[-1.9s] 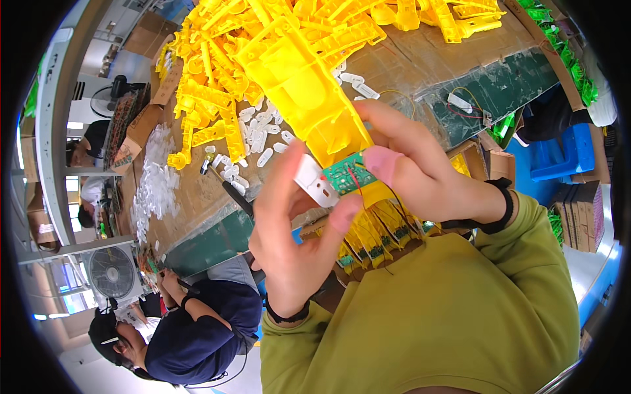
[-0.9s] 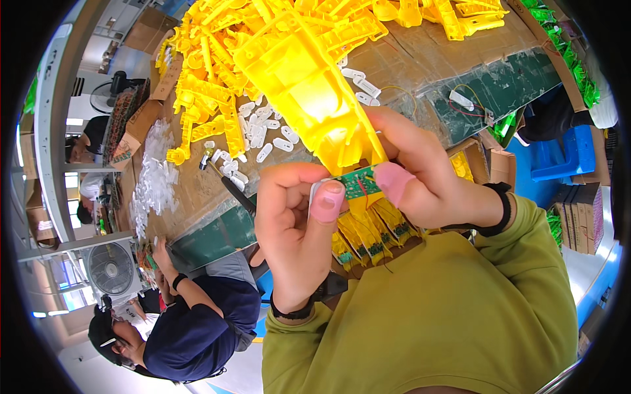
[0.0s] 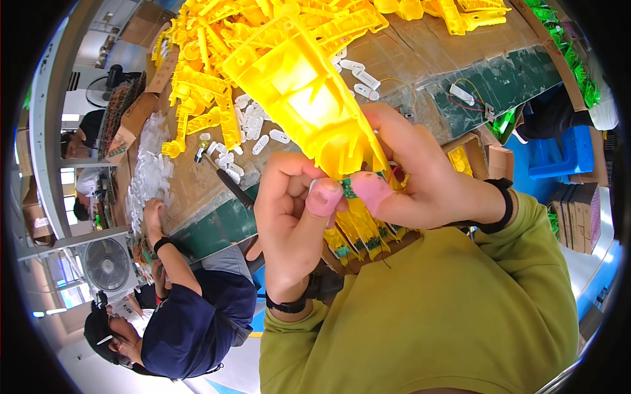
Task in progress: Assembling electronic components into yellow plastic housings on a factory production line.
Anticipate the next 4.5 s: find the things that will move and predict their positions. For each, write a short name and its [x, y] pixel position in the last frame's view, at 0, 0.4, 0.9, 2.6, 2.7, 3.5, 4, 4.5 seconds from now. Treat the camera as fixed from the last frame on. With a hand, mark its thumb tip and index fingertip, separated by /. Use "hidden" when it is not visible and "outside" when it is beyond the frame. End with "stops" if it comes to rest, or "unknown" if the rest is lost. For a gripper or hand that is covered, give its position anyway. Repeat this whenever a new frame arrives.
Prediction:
yellow plastic housing: [311, 106] [329, 98] [313, 106] [319, 112] [332, 99] [295, 112] [332, 68] [363, 65]
green circuit board with wired battery: [352, 186] [357, 182] [340, 182] [339, 169] [346, 158] [350, 163] [354, 167] [416, 122]
white oval port cover: [317, 189] [302, 178] [312, 173] [321, 160] [326, 148] [311, 200] [316, 157] [375, 120]
left hand: [332, 184]/[317, 171] [307, 179]/[292, 152] [309, 188]/[298, 159] [339, 187]/[334, 194] [342, 183]/[336, 187] [346, 201]/[314, 156] [366, 192]/[362, 149] [214, 327]/[221, 159]
right hand: [356, 185]/[343, 126] [360, 175]/[354, 117] [346, 186]/[343, 125] [345, 161]/[344, 119] [350, 148]/[344, 114] [387, 199]/[345, 135] [390, 173]/[360, 102] [420, 113]/[394, 69]

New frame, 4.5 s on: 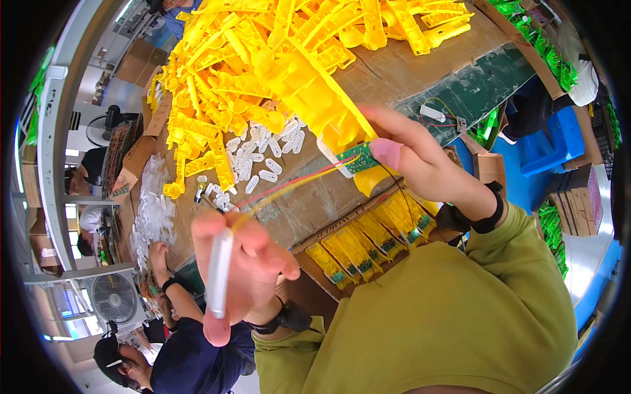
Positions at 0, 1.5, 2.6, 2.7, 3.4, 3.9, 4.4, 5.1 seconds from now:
yellow plastic housing: [323, 108] [310, 260] [430, 208] stops
green circuit board with wired battery: [357, 158] [348, 265] hidden hidden hidden hidden hidden hidden
white oval port cover: [333, 158] [349, 264] hidden hidden hidden hidden hidden [442, 208]
yellow plastic housing: hidden hidden hidden hidden [333, 109] [335, 106] [356, 133] [351, 186]
white oval port cover: hidden hidden hidden hidden hidden hidden [281, 143] [331, 169]
left hand: [208, 327]/[209, 204] [248, 289]/[307, 246] [344, 236]/[330, 234] [330, 242]/[319, 233] outside [280, 160]/[274, 153] [287, 153]/[280, 141] [322, 183]/[321, 170]
right hand: [371, 145]/[345, 110] [369, 259]/[327, 243] [331, 90]/[312, 73] [332, 80]/[312, 63] [360, 99]/[334, 82] [366, 102]/[349, 83] [382, 137]/[371, 111] [377, 185]/[363, 149]

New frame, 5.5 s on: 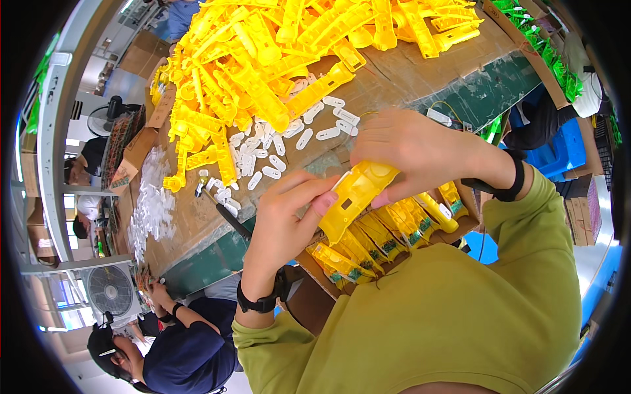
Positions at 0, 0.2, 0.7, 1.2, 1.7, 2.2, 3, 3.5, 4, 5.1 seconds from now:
yellow plastic housing: [355, 197] [358, 211] [360, 222] [352, 218] [310, 187] [285, 154] [226, 201] [235, 202] [239, 210] [250, 170]
white oval port cover: [341, 181] [344, 197] [354, 209] [325, 202] [296, 194] [287, 203] [258, 231] [264, 238] hidden [278, 239]
green circuit board with wired battery: [387, 145] [387, 145] [387, 145] [381, 134] [373, 121] [364, 107] [317, 181] [341, 196] [357, 230] [302, 236]
left hand: [331, 197]/[334, 181] [339, 214]/[342, 200] [356, 226]/[360, 216] [343, 209]/[360, 205] [308, 196]/[321, 183] [319, 171]/[310, 157] [316, 198]/[275, 164] [320, 210]/[276, 178] [340, 259]/[316, 221] [206, 230]/[294, 160]
right hand: [381, 199]/[367, 162] [384, 216]/[367, 183] [389, 224]/[370, 199] [378, 220]/[357, 191] [389, 156]/[377, 134] [363, 101]/[353, 91] [352, 183]/[335, 154] [358, 199]/[368, 174] [367, 226]/[391, 217] [319, 241]/[347, 232]

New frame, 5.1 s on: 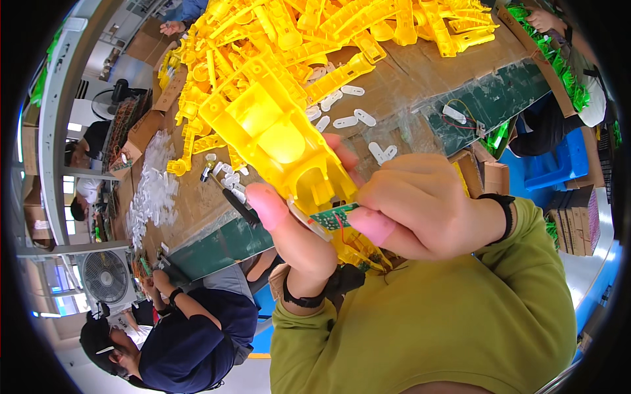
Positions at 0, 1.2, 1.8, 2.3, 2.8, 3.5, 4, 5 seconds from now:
yellow plastic housing: [281, 143] [276, 137] [310, 127] [359, 116] [363, 121] [346, 149] [365, 120] [287, 153]
white oval port cover: [308, 220] [294, 202] [309, 201] [330, 168] [334, 184] [329, 194] [334, 189] [310, 230]
green circuit board with wired battery: [335, 217] [317, 201] [334, 210] [351, 176] [358, 198] [355, 218] [355, 206] hidden
left hand: [228, 205]/[325, 138] [232, 167]/[300, 132] [240, 158]/[317, 109] [339, 197]/[329, 185] [352, 218]/[333, 200] [344, 232]/[338, 204] [351, 225]/[332, 201] [349, 228]/[324, 184]
right hand: [353, 222]/[383, 214] [344, 201]/[366, 186] [352, 215]/[334, 199] [368, 176]/[334, 164] [376, 198]/[340, 180] [365, 213]/[336, 209] [372, 209]/[344, 191] [378, 233]/[337, 183]

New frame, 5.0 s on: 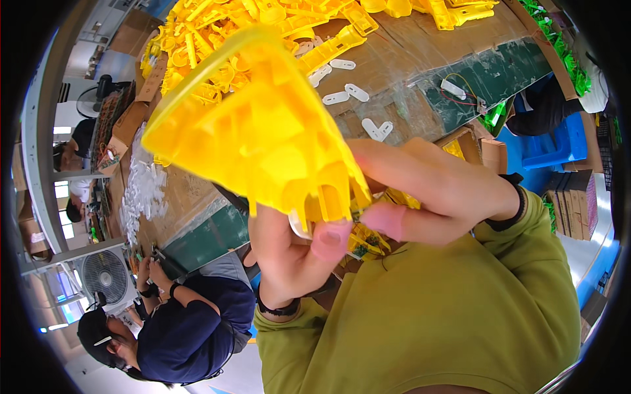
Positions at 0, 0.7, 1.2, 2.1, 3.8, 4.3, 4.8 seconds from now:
yellow plastic housing: [266, 138] [302, 136] [349, 50] [328, 131] [336, 243] [391, 213] [389, 215]
white oval port cover: [298, 226] [326, 197] [329, 132] hidden [373, 258] [403, 229] hidden
green circuit board with wired battery: hidden hidden [348, 140] [406, 181] [379, 250] [410, 227] hidden
left hand: [342, 221]/[311, 170] [334, 198]/[319, 177] [341, 163]/[322, 132] [192, 238]/[232, 178] [308, 222]/[316, 224] [324, 197]/[325, 183] [288, 157]/[276, 144]
right hand: [376, 227]/[326, 169] [363, 196]/[351, 145] [365, 140]/[347, 82] [404, 190]/[361, 125] [382, 248]/[362, 244] [411, 226]/[412, 214] [404, 158]/[407, 149]

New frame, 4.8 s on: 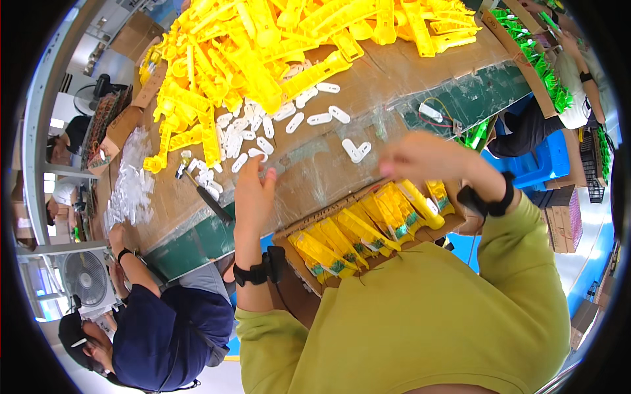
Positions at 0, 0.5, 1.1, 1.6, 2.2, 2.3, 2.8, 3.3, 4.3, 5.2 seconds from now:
yellow plastic housing: [315, 75] [306, 83] [336, 97] [328, 110] [333, 111] [299, 143] [336, 92] [333, 95] [322, 116] [278, 123]
white oval port cover: [257, 155] [262, 152] [286, 133] [315, 143] [322, 142] [322, 140] [322, 125] [321, 126] [325, 154] [306, 181]
green circuit board with wired battery: [456, 128] [456, 128] [456, 128] [456, 128] [456, 128] [456, 128] [456, 128] [456, 128] [433, 115] [374, 141]
left hand: [273, 170]/[263, 157] [271, 149]/[262, 136] [282, 134]/[281, 128] [320, 153]/[310, 143] [318, 151]/[316, 149] [313, 150]/[312, 142] [320, 136]/[313, 132] [325, 142]/[314, 138] [353, 142]/[345, 130] [362, 158]/[347, 135]
right hand: [383, 173]/[387, 166] [329, 83]/[319, 58] [340, 92]/[334, 95] [343, 144]/[346, 109] [344, 160]/[348, 113] [338, 174]/[338, 123] [349, 139]/[357, 97] [349, 144]/[358, 102] [429, 109]/[421, 98] [389, 151]/[404, 154]

